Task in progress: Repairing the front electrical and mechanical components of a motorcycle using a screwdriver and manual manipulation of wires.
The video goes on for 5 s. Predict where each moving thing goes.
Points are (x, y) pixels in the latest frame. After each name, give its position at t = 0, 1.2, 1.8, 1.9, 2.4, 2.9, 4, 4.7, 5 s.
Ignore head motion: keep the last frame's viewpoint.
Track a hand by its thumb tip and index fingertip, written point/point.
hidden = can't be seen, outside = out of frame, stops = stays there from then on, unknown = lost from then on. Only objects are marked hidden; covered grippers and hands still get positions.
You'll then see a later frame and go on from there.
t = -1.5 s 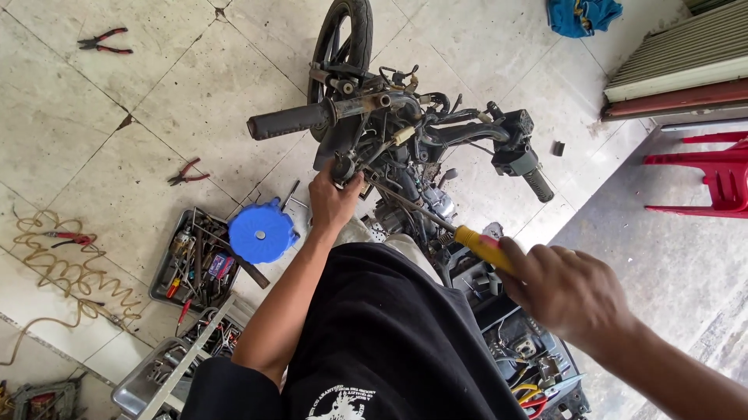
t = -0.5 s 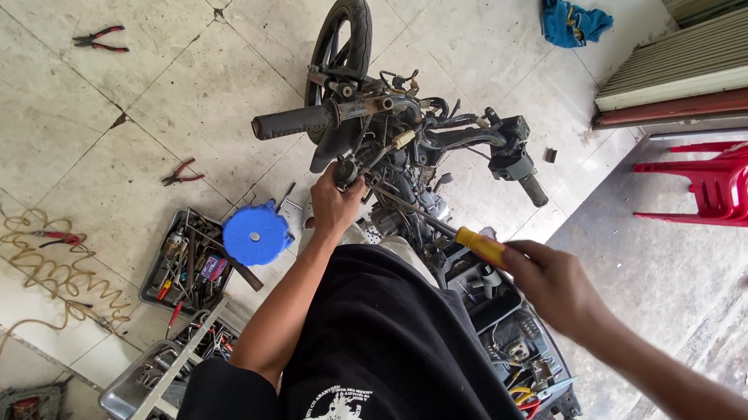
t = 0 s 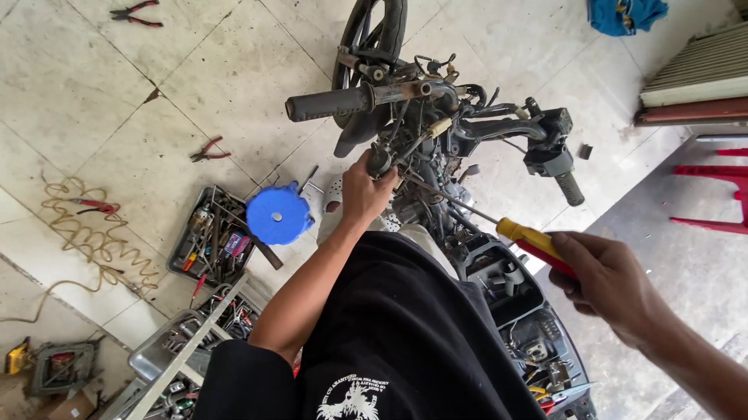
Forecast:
yellow and red screwdriver: (514, 231) (506, 238) (508, 229) (512, 230) (516, 221) (506, 228) (506, 228) (319, 389) (310, 394)
handlebar switch housing with cables: (381, 162) (384, 161) (383, 159) (382, 161) (385, 171) (385, 166) (386, 171) (405, 172) (401, 175)
left hand: (397, 167)/(388, 159) (397, 167)/(385, 159) (396, 166)/(388, 158) (397, 165)/(389, 158) (399, 169)/(390, 166) (397, 167)/(384, 152) (398, 173)/(387, 161) (386, 174)/(379, 185) (386, 230)/(392, 214)
right hand: (557, 242)/(538, 238) (546, 249)/(514, 235) (535, 243)/(528, 223) (535, 253)/(529, 220) (543, 254)/(552, 213) (557, 267)/(524, 239) (525, 259)/(519, 240) (382, 387)/(354, 366) (478, 275)/(477, 278)

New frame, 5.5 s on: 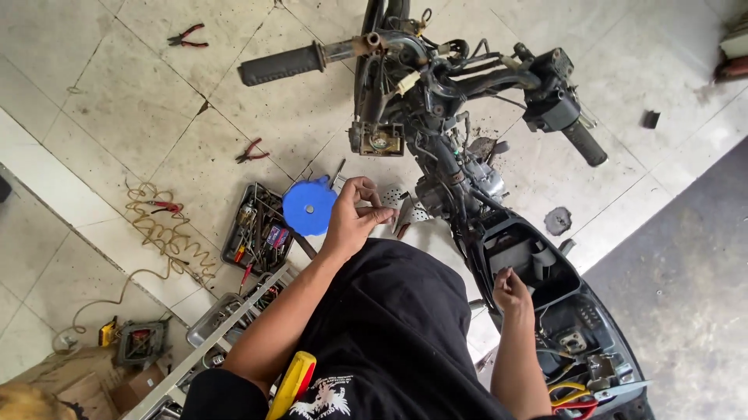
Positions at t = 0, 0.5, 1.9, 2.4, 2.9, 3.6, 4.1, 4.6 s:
small dark blue screwdriver: hidden (448, 200) (430, 162) (426, 153) (422, 158) (398, 148) (388, 152) (392, 146)
left hand: (392, 210)/(376, 187) (398, 212)/(395, 199) (379, 180)/(374, 169) (381, 174)/(379, 162) (360, 160)/(348, 146) (363, 149)/(356, 128) (365, 150)/(358, 130) (371, 157)/(357, 126)
right hand: (510, 267)/(507, 267) (433, 201)/(452, 193) (412, 166)/(428, 158) (402, 164)/(407, 156) (399, 160)/(403, 159) (382, 146)/(382, 145) (376, 149)/(375, 147) (370, 143)/(375, 143)

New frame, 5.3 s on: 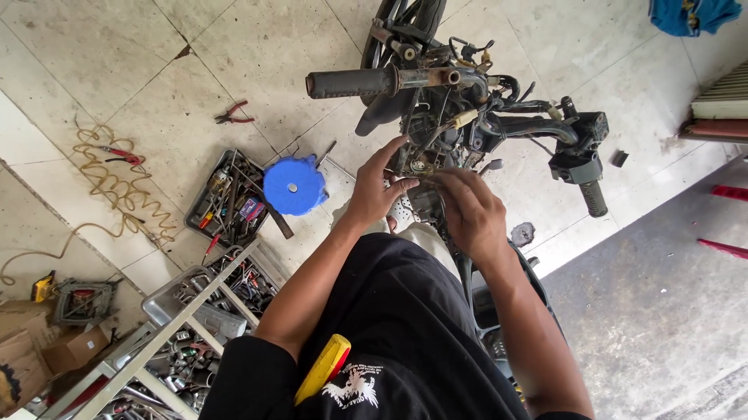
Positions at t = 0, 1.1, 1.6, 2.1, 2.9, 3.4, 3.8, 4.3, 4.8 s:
right hand: (439, 187)/(435, 172) (441, 202)/(451, 203) (438, 201)/(448, 202) (447, 210)/(446, 206) (442, 203)/(438, 196) (439, 203)/(441, 201) (440, 203)/(443, 203) (439, 205)/(438, 203) (436, 209)/(430, 200)

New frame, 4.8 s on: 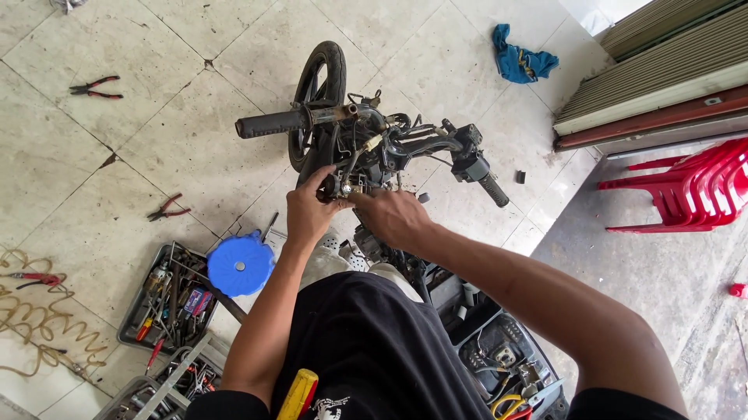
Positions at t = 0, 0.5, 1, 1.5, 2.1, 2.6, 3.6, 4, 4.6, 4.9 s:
small dark blue screwdriver: hidden hidden hidden hidden hidden (358, 196) (366, 198) (353, 202) (386, 193) (389, 192)
left hand: (354, 200)/(332, 166) (354, 202)/(332, 168) (349, 200)/(333, 166) (351, 202)/(335, 167) (353, 204)/(333, 170) (352, 200)/(331, 166) (352, 198)/(330, 165) (344, 200)/(327, 163) (345, 196)/(331, 163) (344, 190)/(336, 161)
right hand: (367, 210)/(361, 207) (364, 209)/(364, 209) (368, 215)/(364, 211) (366, 216)/(365, 213) (375, 211)/(369, 205) (358, 202)/(355, 204) (368, 201)/(371, 200) (365, 207)/(360, 208) (378, 202)/(376, 191) (387, 196)/(379, 185)

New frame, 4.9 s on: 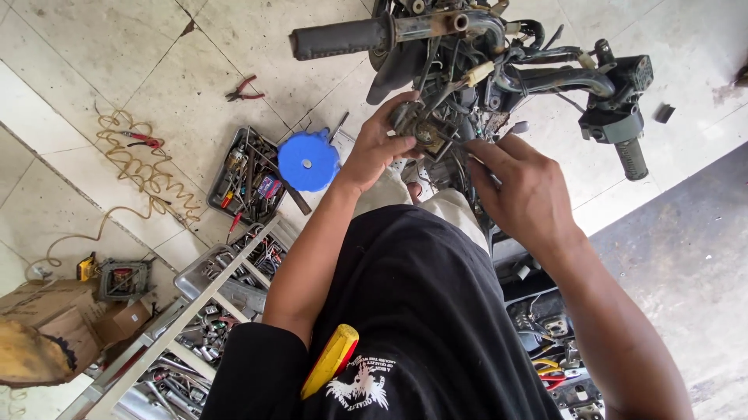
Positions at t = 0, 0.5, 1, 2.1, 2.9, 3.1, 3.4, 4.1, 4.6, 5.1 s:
handlebar switch housing with cables: (422, 129) (420, 131) (419, 128) (414, 130) (412, 123) stops
small dark blue screwdriver: (477, 159) (458, 141) (476, 114) (434, 109) hidden hidden hidden hidden hidden hidden
left hand: (418, 137)/(416, 91) (416, 140)/(416, 94) (415, 136)/(420, 95) (411, 135)/(421, 98) (413, 126)/(425, 83) stops
right hand: (473, 163)/(466, 146) (465, 154)/(458, 142) (468, 122)/(460, 117) (433, 116)/(467, 124) (446, 119)/(470, 115) (440, 123)/(452, 102) (439, 113)/(458, 108) (437, 118)/(454, 111) (441, 119)/(453, 111) (442, 122)/(454, 117)

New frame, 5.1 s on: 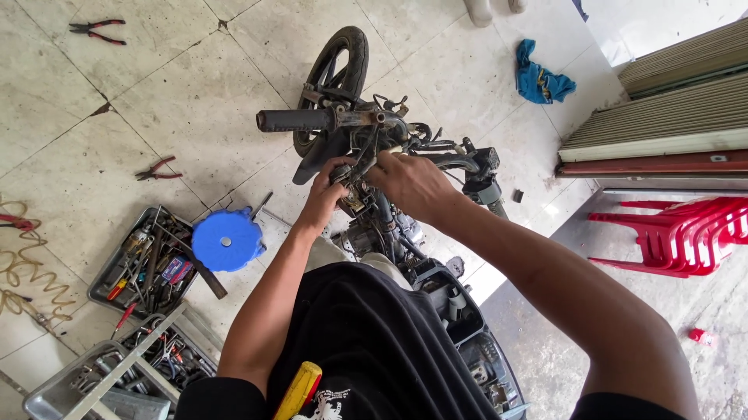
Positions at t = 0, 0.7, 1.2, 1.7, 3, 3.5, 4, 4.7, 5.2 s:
handlebar switch housing with cables: (346, 187) (349, 187) (348, 183) (350, 183) (339, 190) (345, 190) (355, 195) (327, 187) (340, 178)
left hand: (345, 190)/(353, 163) (348, 191)/(356, 161) (346, 184)/(354, 161) (349, 188)/(354, 162) (338, 194)/(319, 175) (347, 192)/(323, 175) (356, 198)/(335, 175) (323, 196)/(319, 176) (337, 192)/(334, 173)
right hand: (374, 183)/(382, 181) (383, 193)/(387, 195) (374, 190)/(381, 192) (380, 194)/(380, 192) (398, 164)/(405, 165) (377, 176)/(404, 161) (381, 168)/(399, 160) (378, 167)/(381, 174) (414, 298)/(417, 302)

